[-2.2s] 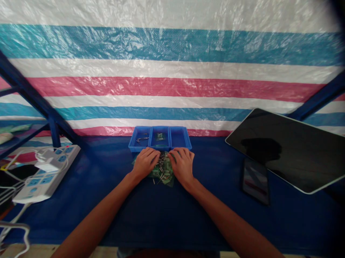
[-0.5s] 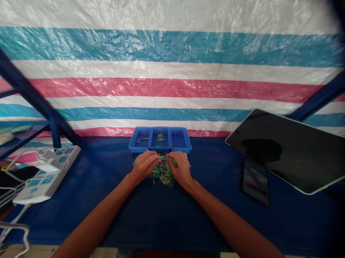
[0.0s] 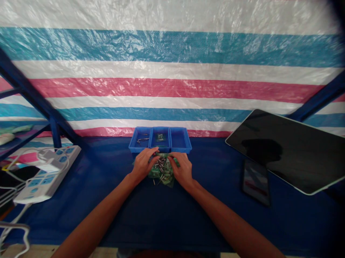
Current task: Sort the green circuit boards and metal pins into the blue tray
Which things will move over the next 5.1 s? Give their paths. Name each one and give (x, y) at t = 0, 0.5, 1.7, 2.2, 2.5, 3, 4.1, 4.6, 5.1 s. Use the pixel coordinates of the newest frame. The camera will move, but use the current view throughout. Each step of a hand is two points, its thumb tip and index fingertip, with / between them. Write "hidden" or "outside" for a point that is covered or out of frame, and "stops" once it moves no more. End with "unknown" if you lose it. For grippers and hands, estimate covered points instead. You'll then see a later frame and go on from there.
left hand: (158, 159)/(158, 149) (156, 158)/(159, 152) (157, 158)/(159, 155) (156, 156)/(158, 155) (160, 159)/(161, 153) (158, 156)/(159, 159) (156, 157)/(158, 152) (156, 158)/(155, 151) (159, 160)/(162, 151)

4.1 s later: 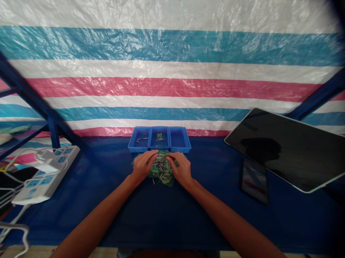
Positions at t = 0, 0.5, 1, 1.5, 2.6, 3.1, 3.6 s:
green circuit board: (162, 154) (162, 153) (163, 151) (160, 138) (158, 141) stops
left hand: (155, 157)/(157, 152) (155, 157)/(154, 150) (159, 159)/(161, 150) (154, 144)/(157, 138) (165, 181)/(169, 171) (162, 164)/(167, 158) (162, 161)/(166, 161)
right hand: (168, 159)/(166, 157) (171, 158)/(169, 159) (171, 158)/(169, 160) (176, 156)/(171, 154) unknown

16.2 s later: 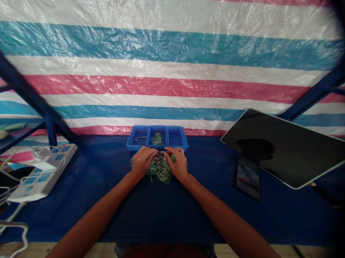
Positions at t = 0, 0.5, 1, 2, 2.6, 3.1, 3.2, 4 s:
metal pin: (161, 151) (160, 152) (141, 131) (143, 138) (143, 138) hidden hidden hidden
left hand: (155, 154)/(158, 153) (155, 153)/(158, 152) (138, 134)/(138, 135) (154, 151)/(158, 149) (156, 154)/(159, 150) (158, 155)/(158, 153) stops
right hand: (166, 154)/(164, 151) (167, 154)/(164, 154) (168, 148)/(164, 148) (165, 155)/(167, 154) (169, 150)/(168, 151) (168, 152)/(166, 153) stops

